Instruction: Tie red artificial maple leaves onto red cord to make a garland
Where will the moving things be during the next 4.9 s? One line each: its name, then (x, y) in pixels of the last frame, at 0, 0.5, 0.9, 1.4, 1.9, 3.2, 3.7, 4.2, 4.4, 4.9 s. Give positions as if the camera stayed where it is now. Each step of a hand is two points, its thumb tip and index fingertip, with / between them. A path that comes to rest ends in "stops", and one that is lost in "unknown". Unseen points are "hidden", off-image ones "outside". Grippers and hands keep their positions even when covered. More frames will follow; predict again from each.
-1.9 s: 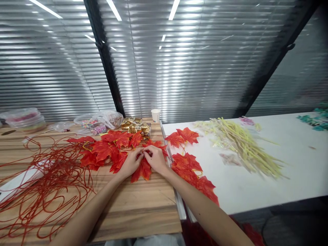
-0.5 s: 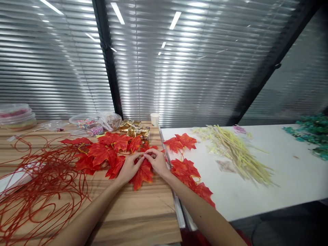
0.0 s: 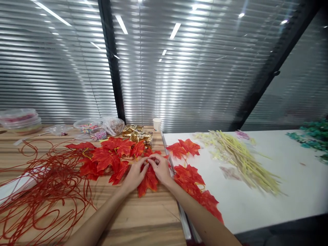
left hand: (149, 165)/(152, 159) (148, 165)/(151, 162) (148, 164)/(150, 161) (149, 165)/(152, 160) (151, 166)/(152, 161) (149, 166)/(152, 163) (148, 166)/(152, 163) (146, 167)/(152, 163) (148, 166)/(153, 164) (148, 165)/(152, 167)

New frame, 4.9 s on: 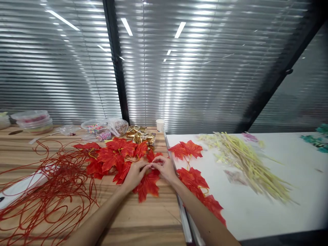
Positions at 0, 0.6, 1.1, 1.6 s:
left hand: (150, 165)/(154, 168) (149, 161)/(149, 162) (148, 160)/(148, 163) (152, 164)/(150, 161)

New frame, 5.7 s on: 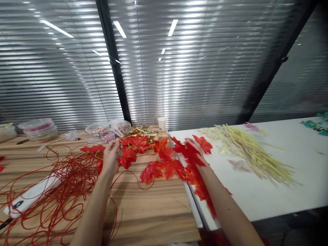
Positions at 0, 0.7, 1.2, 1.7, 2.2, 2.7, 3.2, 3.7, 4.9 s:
red artificial maple leaf vine: (165, 159) (168, 161) (169, 160) (169, 160) (169, 161) (169, 161) (169, 161) (169, 163) (170, 164)
left hand: (121, 140)/(120, 144) (101, 142)/(103, 145) (102, 143)/(104, 144) (104, 143)/(105, 145) (105, 144)/(106, 145) (106, 144)/(107, 145) (108, 144)/(110, 145) (112, 144)/(112, 146) (116, 145)/(116, 146)
right hand: (186, 140)/(186, 141) (179, 144)/(177, 145) (179, 143)/(178, 145) (179, 143)/(177, 145) (178, 144)/(177, 146) (177, 145)/(175, 147) (177, 146)/(175, 147) (175, 146)/(174, 149) (173, 148)/(171, 150)

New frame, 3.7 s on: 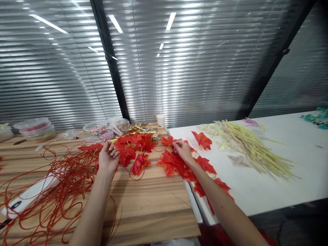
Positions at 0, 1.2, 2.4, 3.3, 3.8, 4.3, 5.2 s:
left hand: (109, 143)/(110, 144) (113, 143)/(114, 145) (124, 144)/(125, 145) (124, 144)/(125, 145) (124, 144)/(125, 145) (126, 145)/(127, 146) (132, 146)/(132, 149)
right hand: (174, 143)/(173, 146) (172, 145)/(170, 147) (169, 148)/(167, 150) (168, 149)/(167, 151) stops

